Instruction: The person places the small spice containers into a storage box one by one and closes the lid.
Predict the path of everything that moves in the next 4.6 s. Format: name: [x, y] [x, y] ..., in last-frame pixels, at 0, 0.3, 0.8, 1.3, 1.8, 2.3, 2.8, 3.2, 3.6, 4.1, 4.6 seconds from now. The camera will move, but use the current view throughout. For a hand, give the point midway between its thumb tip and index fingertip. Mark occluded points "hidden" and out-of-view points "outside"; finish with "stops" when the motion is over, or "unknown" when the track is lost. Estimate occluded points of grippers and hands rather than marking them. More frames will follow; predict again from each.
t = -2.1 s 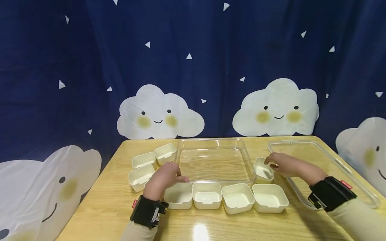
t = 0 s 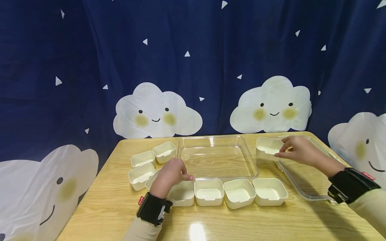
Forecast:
small cream spice container: [269, 149] [259, 139] [234, 137] [210, 143] [200, 147] [197, 150] [196, 149] [194, 149] [193, 148] [189, 148] [189, 148]
right hand: [279, 156] [269, 147] [244, 144] [220, 148] [209, 152] [206, 154] [205, 153] [207, 151] [205, 150] stops

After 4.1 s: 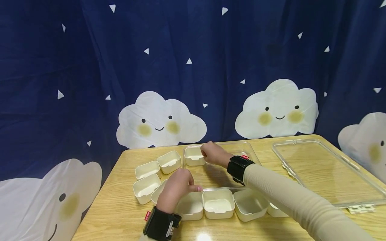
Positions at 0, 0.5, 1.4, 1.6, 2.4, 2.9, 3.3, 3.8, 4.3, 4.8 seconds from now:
small cream spice container: [276, 211] [276, 211] [276, 211] [276, 211] [276, 211] [308, 210] [311, 210] [315, 211] [315, 211] [316, 202]
right hand: [208, 156] [208, 156] [209, 153] [215, 149] [279, 175] [295, 206] [305, 207] [312, 211] [312, 210] [314, 203]

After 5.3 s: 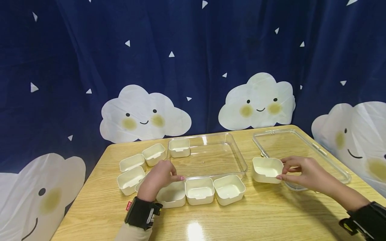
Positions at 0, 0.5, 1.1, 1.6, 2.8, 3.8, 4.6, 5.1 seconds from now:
small cream spice container: [268, 170] [261, 160] [247, 147] [228, 145] [202, 146] [201, 147] stops
right hand: [282, 177] [275, 166] [260, 153] [240, 149] [213, 149] stops

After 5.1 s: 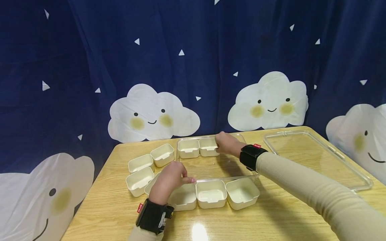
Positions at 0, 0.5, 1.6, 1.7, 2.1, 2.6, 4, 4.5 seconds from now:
small cream spice container: [242, 193] [242, 193] [242, 193] [242, 193] [242, 194] [244, 197] [245, 194] [247, 162]
right hand: [222, 150] [222, 149] [240, 154] [245, 163] [259, 193] [262, 202] [263, 201] [260, 170]

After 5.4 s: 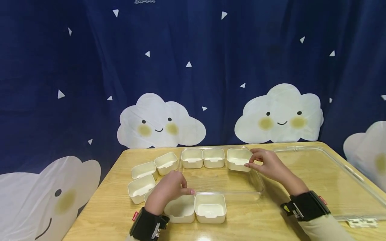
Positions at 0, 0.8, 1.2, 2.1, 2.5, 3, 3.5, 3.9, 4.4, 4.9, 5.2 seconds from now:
right hand: [250, 165] [247, 165] [246, 163] [246, 162] [245, 160] [245, 159] [245, 160] [248, 157] stops

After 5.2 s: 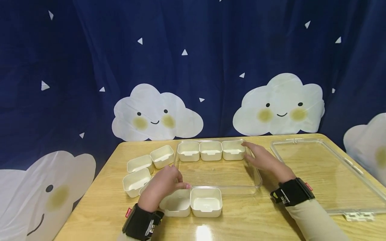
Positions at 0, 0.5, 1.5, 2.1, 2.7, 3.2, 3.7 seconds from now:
small cream spice container: [162, 156] [162, 156] [163, 156] [164, 165] [160, 163] stops
left hand: [187, 188] [186, 177] [158, 163] [159, 172] [151, 170] [150, 169] [156, 170]

